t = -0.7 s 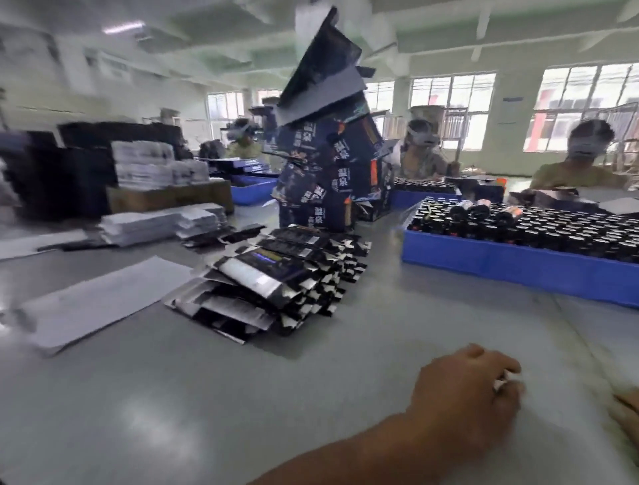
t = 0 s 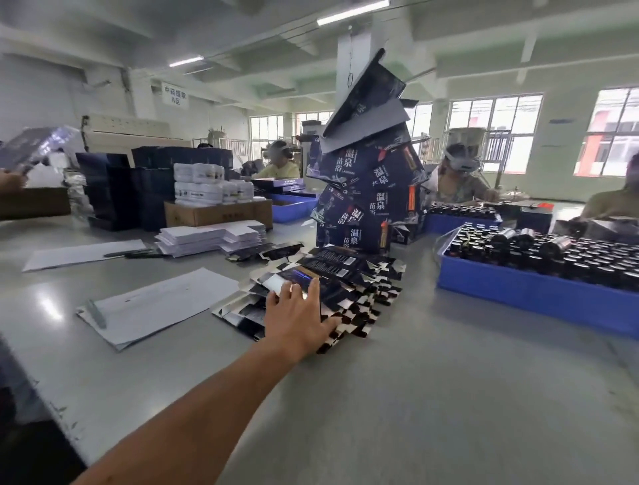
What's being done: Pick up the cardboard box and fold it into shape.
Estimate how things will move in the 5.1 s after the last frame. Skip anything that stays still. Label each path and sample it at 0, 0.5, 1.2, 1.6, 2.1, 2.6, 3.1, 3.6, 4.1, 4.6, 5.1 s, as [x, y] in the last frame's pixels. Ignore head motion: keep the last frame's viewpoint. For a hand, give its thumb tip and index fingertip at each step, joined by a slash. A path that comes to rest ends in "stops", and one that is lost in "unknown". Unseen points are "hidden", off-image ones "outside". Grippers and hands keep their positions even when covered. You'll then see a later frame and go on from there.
small black printed cardboard box: hidden hidden [520, 420] [533, 426] [523, 424] [549, 396] [576, 403] [598, 398] [605, 398] [599, 400] [586, 393]

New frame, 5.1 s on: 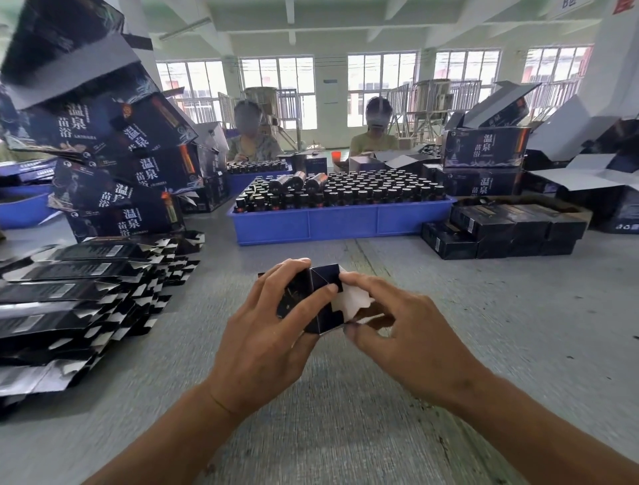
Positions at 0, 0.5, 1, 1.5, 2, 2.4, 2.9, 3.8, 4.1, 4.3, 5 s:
small black printed cardboard box: [313, 298] [315, 296] [322, 300] [326, 301] [328, 301] [329, 301] [315, 288] [341, 313] [340, 315] [338, 319] [337, 323]
left hand: [320, 324]/[326, 281] [325, 324]/[329, 285] [341, 329]/[324, 259] [343, 331]/[330, 259] [343, 333]/[331, 260] [349, 334]/[330, 260] [327, 329]/[349, 268] [330, 305]/[311, 245] [329, 307]/[321, 257] [319, 288]/[324, 262] [314, 279]/[325, 265]
right hand: [341, 325]/[336, 268] [356, 313]/[349, 257] [350, 299]/[349, 279] [353, 301]/[353, 283] [354, 298]/[353, 283] [354, 298]/[353, 284] [344, 302]/[369, 253] [368, 291]/[375, 266] [367, 290]/[367, 241] [369, 284]/[354, 250] [378, 268]/[368, 244]

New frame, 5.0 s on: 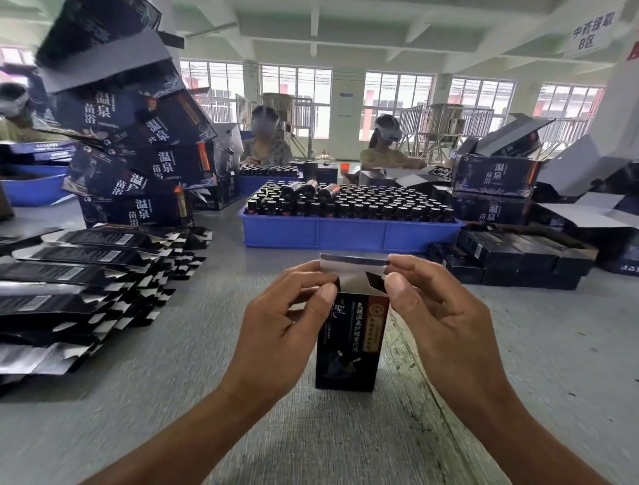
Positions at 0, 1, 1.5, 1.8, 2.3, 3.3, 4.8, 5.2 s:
small black printed cardboard box: [348, 336] [351, 336] [351, 335] [349, 326] [318, 307] [455, 248] hidden hidden
small black printed cardboard box: [33, 303] [33, 303] [33, 303] [33, 303] hidden hidden outside outside
left hand: [328, 289]/[340, 277] [329, 287]/[329, 282] [326, 299]/[339, 277] [340, 319]/[340, 271] [299, 295]/[284, 272] [319, 309]/[320, 308] [18, 331]/[37, 273] [66, 307]/[76, 283]
right hand: [395, 286]/[385, 261] [387, 292]/[380, 278] [387, 296]/[378, 285] [372, 312]/[376, 267] [324, 366]/[337, 313] [438, 254]/[462, 237] unknown

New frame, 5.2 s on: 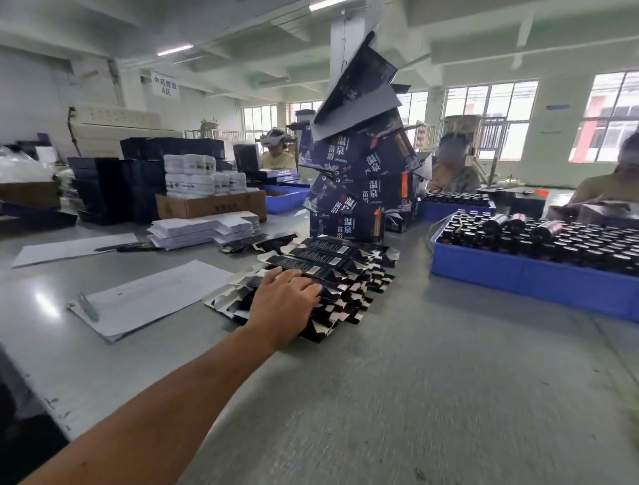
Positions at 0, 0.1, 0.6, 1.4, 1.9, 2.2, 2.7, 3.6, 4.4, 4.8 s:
small black printed cardboard box: [285, 283] [291, 285] [519, 364] [601, 408] outside outside outside outside outside outside
left hand: [318, 294]/[323, 278] [319, 302]/[329, 287] [529, 397]/[552, 381] [583, 468]/[547, 344] outside/[591, 354] outside [590, 441]/[607, 386] [575, 420]/[596, 374] [577, 421]/[596, 382] [602, 441]/[601, 348]

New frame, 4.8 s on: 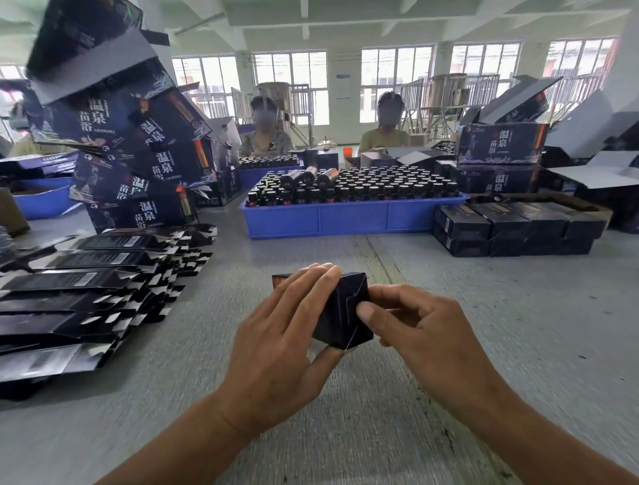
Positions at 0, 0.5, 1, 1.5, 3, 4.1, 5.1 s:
small black printed cardboard box: [330, 309] [338, 313] [328, 309] [334, 300] [350, 325] [350, 326] [327, 302]
left hand: [345, 336]/[329, 265] [355, 342]/[338, 269] [353, 338]/[339, 267] [311, 283]/[297, 247] [317, 283]/[334, 265] [324, 284]/[336, 263] [297, 282]/[289, 260]
right hand: [360, 309]/[359, 293] [365, 309]/[362, 295] [348, 317]/[365, 266] [352, 364]/[353, 319] [388, 290]/[388, 269] [393, 283]/[378, 262] [329, 369]/[333, 303]

